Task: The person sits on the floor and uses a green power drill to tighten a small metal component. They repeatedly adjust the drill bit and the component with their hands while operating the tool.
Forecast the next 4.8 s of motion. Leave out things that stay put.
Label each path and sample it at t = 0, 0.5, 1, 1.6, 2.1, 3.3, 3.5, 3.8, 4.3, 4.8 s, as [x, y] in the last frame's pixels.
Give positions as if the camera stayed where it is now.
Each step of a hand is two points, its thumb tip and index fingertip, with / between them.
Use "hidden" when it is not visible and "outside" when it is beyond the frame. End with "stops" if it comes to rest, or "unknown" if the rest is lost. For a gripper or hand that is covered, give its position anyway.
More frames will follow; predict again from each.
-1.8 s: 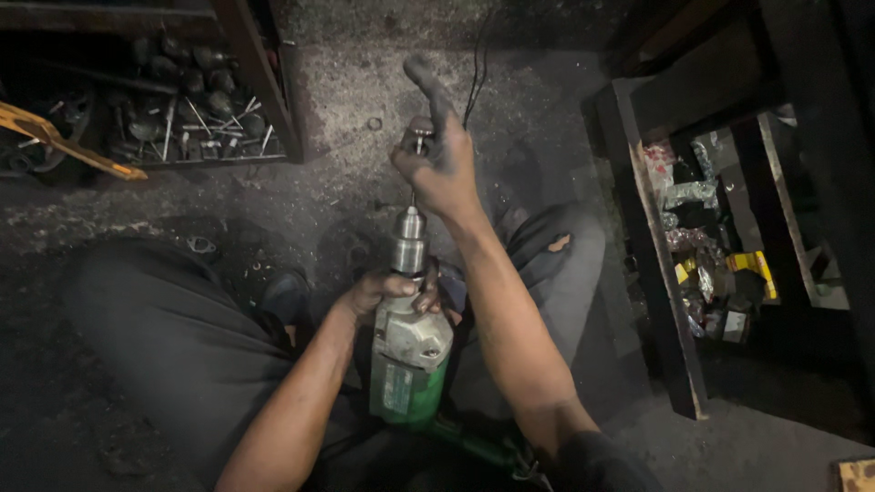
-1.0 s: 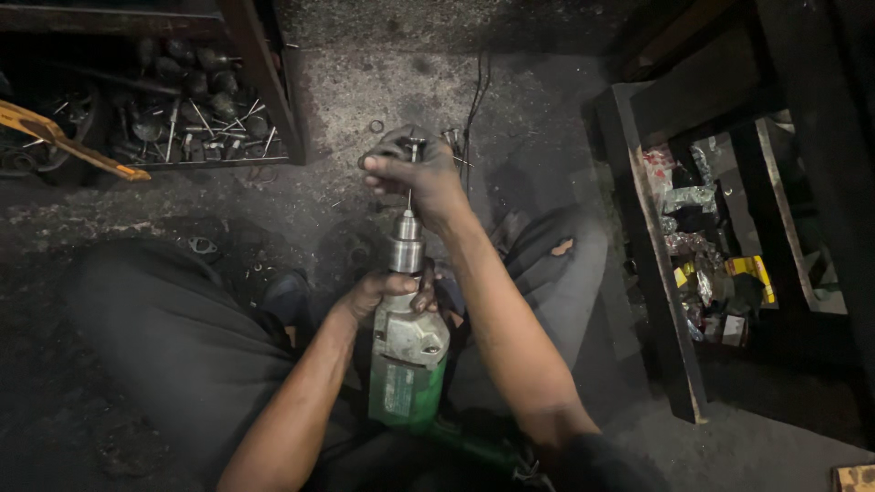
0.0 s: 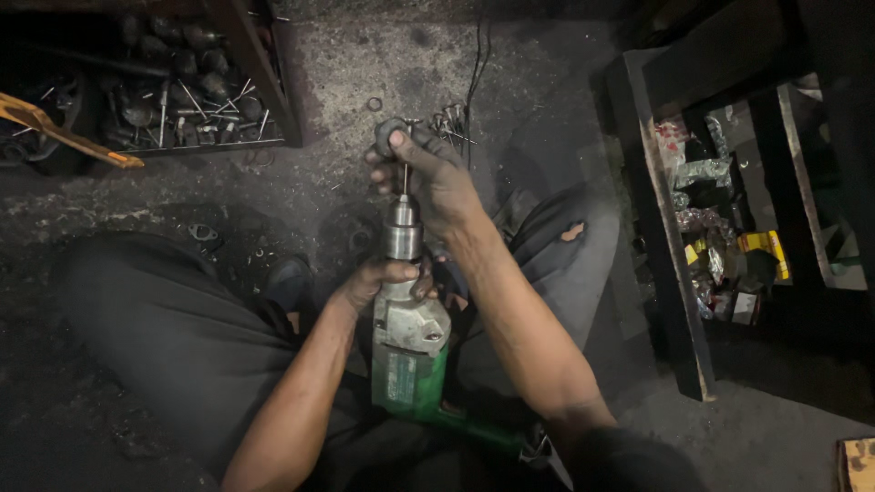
metal engine valve: [407, 160] [405, 156] [419, 149] [421, 133] [420, 137] [419, 154] [416, 153] [409, 148] [419, 141] [427, 150]
small gray abrasive piece: [390, 137] [393, 138] [404, 135] [427, 127] [429, 133] [401, 142] [385, 157] [389, 156] [422, 134] [435, 139]
left hand: [411, 273]/[431, 265] [412, 272]/[431, 267] [419, 275]/[445, 262] [419, 266]/[436, 264] [417, 268]/[444, 262] [420, 270]/[436, 276] [419, 272]/[436, 275] [417, 270]/[438, 267] [422, 269]/[444, 269] [427, 276]/[447, 274]
right hand: [396, 138]/[383, 138] [401, 157]/[384, 144] [392, 147]/[397, 139] [410, 133]/[414, 125] [401, 143]/[413, 130] [378, 142]/[378, 144] [381, 154]/[367, 145] [396, 159]/[384, 141] [394, 129]/[401, 124] [394, 135]/[395, 101]

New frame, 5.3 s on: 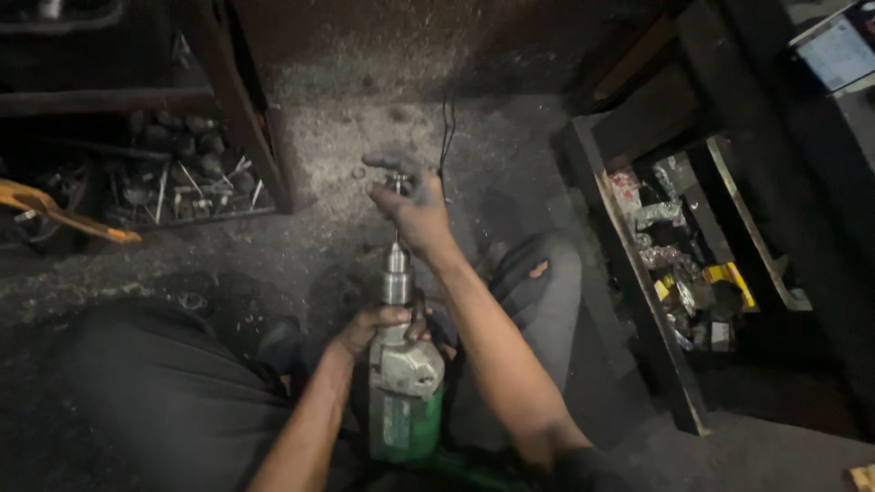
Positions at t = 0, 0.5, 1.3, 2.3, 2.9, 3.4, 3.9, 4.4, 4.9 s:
metal engine valve: [398, 194] [399, 189] [397, 190] [379, 204] [377, 213] stops
small gray abrasive piece: [402, 187] [399, 177] [395, 182] [399, 204] [388, 206] stops
left hand: [403, 317]/[426, 313] [399, 311]/[417, 308] [403, 309]/[420, 307] [392, 308]/[405, 308] stops
right hand: [368, 194]/[368, 163] [368, 187]/[373, 151] [361, 189]/[366, 156] [401, 198]/[397, 194] [393, 192]/[383, 192] [398, 193]/[386, 193] [397, 198]/[386, 194] [395, 198]/[386, 196] [390, 198]/[385, 202]

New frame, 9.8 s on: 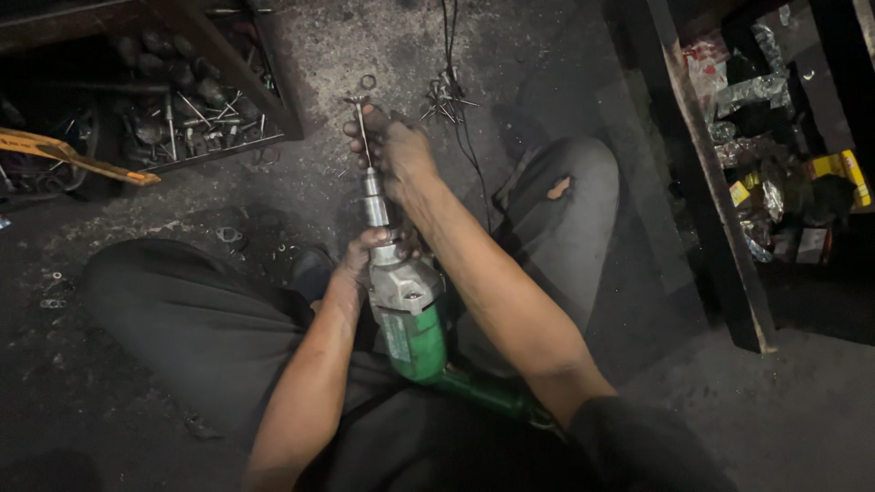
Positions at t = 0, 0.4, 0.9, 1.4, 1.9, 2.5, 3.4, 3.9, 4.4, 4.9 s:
green power drill: [406, 301] [407, 302] [409, 303] [405, 307] [402, 318] [356, 377] [338, 407] stops
metal engine valve: [364, 131] [364, 132] [364, 131] [370, 138] [370, 143] [367, 222] [57, 398] [18, 400] [116, 387] [143, 374]
small gray abrasive piece: [373, 120] [373, 119] [372, 130] [380, 132] [374, 132] [278, 112] hidden hidden hidden hidden
left hand: [383, 233]/[403, 235] [385, 239]/[406, 241] [388, 236]/[408, 245] [396, 237]/[413, 243] [392, 248]/[415, 248] [370, 360]/[383, 317] [345, 417]/[360, 385] [342, 415]/[363, 373] [343, 422]/[356, 394] [345, 421]/[363, 388]
right hand: [370, 111]/[361, 113] [371, 111]/[362, 107] [369, 114]/[364, 114] [379, 123]/[370, 115] [377, 118]/[362, 114] [278, 92]/[254, 81] [68, 362]/outside [92, 330]/outside [98, 339]/[85, 364] [148, 333]/[68, 321]

